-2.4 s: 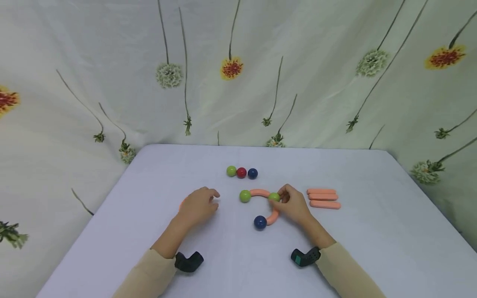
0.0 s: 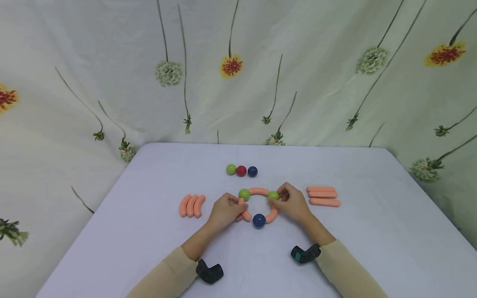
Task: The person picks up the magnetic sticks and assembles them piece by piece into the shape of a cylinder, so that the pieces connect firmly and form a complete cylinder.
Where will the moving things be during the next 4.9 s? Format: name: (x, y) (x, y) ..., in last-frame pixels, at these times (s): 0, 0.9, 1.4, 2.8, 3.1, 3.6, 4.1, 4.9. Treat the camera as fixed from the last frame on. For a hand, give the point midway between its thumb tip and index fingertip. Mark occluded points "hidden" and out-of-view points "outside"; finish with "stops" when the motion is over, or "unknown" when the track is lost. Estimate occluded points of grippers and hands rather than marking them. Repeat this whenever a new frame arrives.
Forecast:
green magnetic ball: (274, 196) (273, 196) (273, 197) (272, 211) stops
blue magnetic ball: (259, 220) (259, 221) (259, 222) (242, 221) stops
curved pink magnetic stick: (273, 214) (273, 214) (273, 215) (259, 225) stops
curved pink magnetic stick: (244, 212) (245, 215) (245, 216) (241, 204) stops
straight pink magnetic stick: (321, 189) (321, 189) (321, 189) (321, 189) (321, 189) (320, 187) (324, 183) (324, 160)
right hand: (264, 196) (263, 196) (264, 197) (290, 185) (309, 184) (314, 186) (318, 184) (309, 162)

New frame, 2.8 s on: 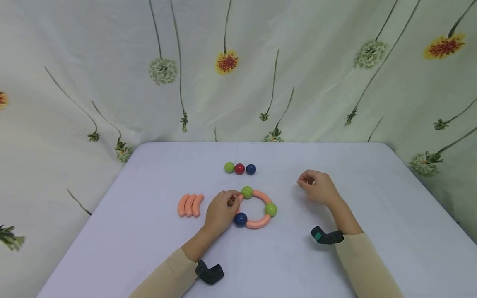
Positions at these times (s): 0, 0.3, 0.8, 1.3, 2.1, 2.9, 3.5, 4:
straight pink magnetic stick: (319, 186) (319, 186) (319, 184) (322, 180) (322, 157) (278, 195) stops
right hand: (289, 183) (308, 181) (313, 183) (317, 180) (307, 160) (266, 199) (262, 206) (261, 206)

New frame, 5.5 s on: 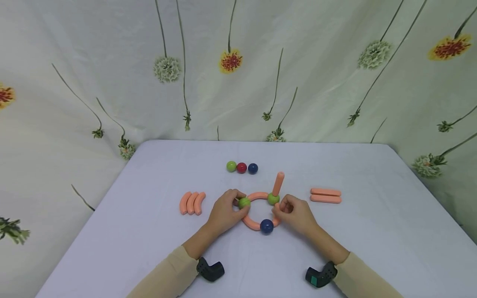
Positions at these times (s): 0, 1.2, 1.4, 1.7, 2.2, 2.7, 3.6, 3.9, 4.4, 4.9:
green magnetic ball: (244, 204) (250, 241) (249, 240) (248, 238) (251, 225) (253, 227) (255, 230) (255, 230) (255, 231) (271, 230)
green magnetic ball: (274, 199) (256, 209) (256, 209) (255, 207) (243, 196) (244, 198) (245, 201) (246, 201) (246, 201) (249, 208)
blue magnetic ball: (267, 226) (282, 229) (282, 230) (280, 228) (272, 203) (273, 203) (275, 207) (276, 207) (275, 208) (276, 200)
curved pink magnetic stick: (259, 195) (244, 227) (244, 227) (243, 226) (240, 218) (242, 219) (243, 222) (244, 222) (243, 222) (254, 226)
curved pink magnetic stick: (278, 219) (272, 214) (273, 214) (271, 212) (258, 195) (260, 196) stops
curved pink magnetic stick: (250, 223) (269, 246) (269, 245) (267, 243) (268, 221) (270, 222) (272, 225) (273, 225) (272, 225) (282, 219)
straight pink magnetic stick: (278, 184) (257, 193) (256, 193) (255, 191) (239, 180) (244, 185) (244, 187) (245, 187) (245, 188) (247, 193)
straight pink magnetic stick: (326, 191) (326, 191) (326, 191) (326, 191) (323, 191) (323, 188) (299, 183) (283, 192) (280, 195) (281, 187)
right hand: (269, 209) (262, 208) (273, 198) (305, 183) (315, 189) (315, 188) (289, 183) (275, 192) (268, 202) (271, 202)

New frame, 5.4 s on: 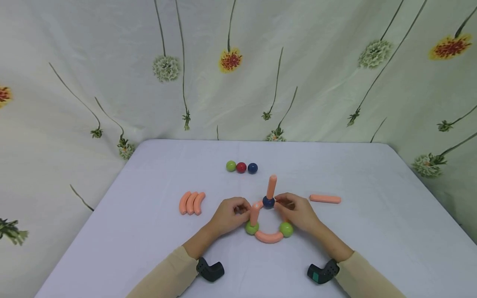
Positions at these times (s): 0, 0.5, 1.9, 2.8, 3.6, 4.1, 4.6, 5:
green magnetic ball: (286, 229) (283, 228) (275, 205) (277, 206) (276, 207) (276, 207) (283, 201) (282, 200)
green magnetic ball: (252, 228) (250, 236) (251, 225) (251, 225) (252, 226) (253, 226) (273, 231) (276, 232)
blue magnetic ball: (268, 202) (260, 205) (247, 195) (248, 196) (248, 196) (248, 196) (253, 205) (252, 207)
curved pink magnetic stick: (269, 238) (268, 242) (269, 222) (270, 223) (270, 223) (270, 223) (286, 221) (287, 221)
curved pink magnetic stick: (258, 204) (248, 213) (242, 217) (243, 216) (243, 217) (244, 217) (256, 224) (258, 226)
curved pink magnetic stick: (281, 209) (276, 212) (262, 195) (264, 196) stops
straight pink magnetic stick: (254, 214) (252, 222) (253, 210) (253, 211) (254, 211) (255, 211) (277, 216) (281, 217)
straight pink magnetic stick: (271, 187) (262, 190) (247, 181) (248, 181) (248, 181) (248, 182) (251, 191) (251, 193)
straight pink magnetic stick: (326, 199) (326, 199) (318, 193) (301, 190) (281, 196) (283, 196) (288, 190) (288, 189)
left hand: (243, 211) (243, 207) (234, 198) (236, 197) (236, 197) (236, 198) (240, 204) (244, 205)
right hand: (265, 202) (286, 192) (310, 196) (290, 191) (269, 199) (266, 204) (270, 201) (270, 200)

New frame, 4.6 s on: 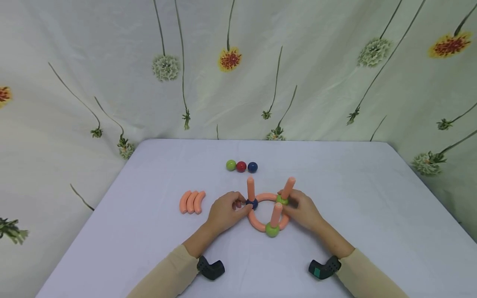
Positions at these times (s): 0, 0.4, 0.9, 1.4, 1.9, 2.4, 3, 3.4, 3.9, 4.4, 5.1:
green magnetic ball: (282, 199) (281, 199) (274, 193) (266, 188) (265, 191) (266, 195) (253, 205) (247, 198) (240, 195) stops
green magnetic ball: (273, 230) (276, 230) (275, 222) (272, 214) (277, 218) (287, 219) (278, 226) (272, 216) (268, 208) stops
blue magnetic ball: (253, 204) (252, 206) (247, 204) (242, 202) (244, 210) (252, 222) (246, 236) (242, 228) stops
curved pink magnetic stick: (285, 219) (287, 220) (283, 208) (278, 203) (274, 198) (278, 202) (268, 210) (262, 201) (256, 195) stops
curved pink magnetic stick: (256, 223) (258, 225) (257, 221) (254, 216) (260, 223) (270, 230) (264, 240) (259, 232) (260, 224) stops
curved pink magnetic stick: (267, 196) (266, 197) (259, 193) (252, 188) (253, 194) (256, 200) (244, 213) (239, 208) (235, 206) stops
straight pink magnetic stick: (277, 215) (281, 215) (278, 207) (274, 198) (278, 203) (288, 204) (279, 211) (273, 202) (269, 193) stops
straight pink magnetic stick: (251, 190) (251, 192) (243, 190) (239, 187) (244, 196) (252, 208) (243, 223) (240, 215) stops
straight pink magnetic stick: (288, 188) (287, 186) (278, 179) (269, 173) (268, 176) (268, 180) (254, 190) (246, 186) (240, 182) stops
left hand: (240, 203) (244, 204) (240, 203) (234, 200) (237, 208) (241, 207) (245, 202) (239, 196) (233, 193) stops
right hand: (270, 200) (270, 199) (273, 194) (272, 203) (268, 201) (268, 200) (259, 204) (267, 201) (265, 180) (247, 166) (247, 172)

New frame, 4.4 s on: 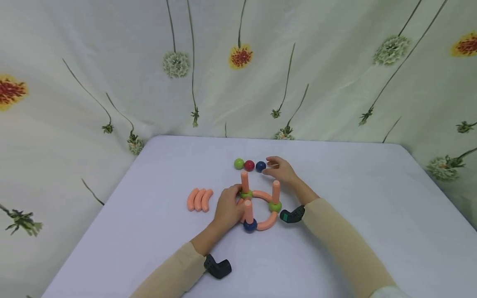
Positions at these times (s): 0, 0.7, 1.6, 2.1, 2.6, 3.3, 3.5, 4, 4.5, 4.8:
green magnetic ball: (247, 195) (248, 195) (262, 209) (262, 210) (262, 209) (262, 208) (262, 208) (260, 206) (248, 196) (247, 195)
green magnetic ball: (275, 206) (276, 208) (286, 232) (287, 233) (287, 232) (286, 231) (285, 231) (285, 227) (277, 207) (276, 205)
blue magnetic ball: (250, 225) (250, 226) (252, 241) (252, 242) (252, 241) (251, 239) (252, 239) (252, 237) (253, 226) (254, 226)
curved pink magnetic stick: (262, 195) (263, 196) (277, 213) (276, 214) (276, 214) (276, 212) (276, 212) (274, 210) (264, 196) (263, 195)
curved pink magnetic stick: (268, 223) (269, 224) (272, 246) (272, 247) (272, 246) (271, 245) (272, 245) (271, 241) (271, 223) (272, 222)
curved pink magnetic stick: (241, 205) (242, 205) (248, 219) (248, 221) (248, 218) (249, 215) (249, 216) (247, 216) stops
straight pink magnetic stick: (276, 192) (277, 193) (288, 217) (288, 218) (288, 217) (287, 216) (287, 216) (286, 212) (278, 192) (277, 192)
straight pink magnetic stick: (248, 212) (248, 212) (250, 227) (251, 229) (251, 228) (250, 226) (249, 226) (250, 224) (252, 213) (252, 214)
straight pink magnetic stick: (245, 182) (246, 182) (260, 194) (262, 195) (262, 195) (260, 196) (260, 196) (259, 195) (249, 185) (247, 185)
blue magnetic ball: (261, 166) (265, 171) (269, 174) (265, 177) (265, 179) (262, 180) (261, 181) (258, 178) (248, 170) (247, 171)
left hand: (238, 192) (240, 193) (254, 206) (253, 206) (254, 205) (253, 204) (253, 204) (251, 203) (241, 194) (240, 194)
right hand: (255, 165) (255, 171) (257, 174) (254, 177) (254, 179) (250, 181) (250, 182) (252, 180) (264, 169) (269, 167)

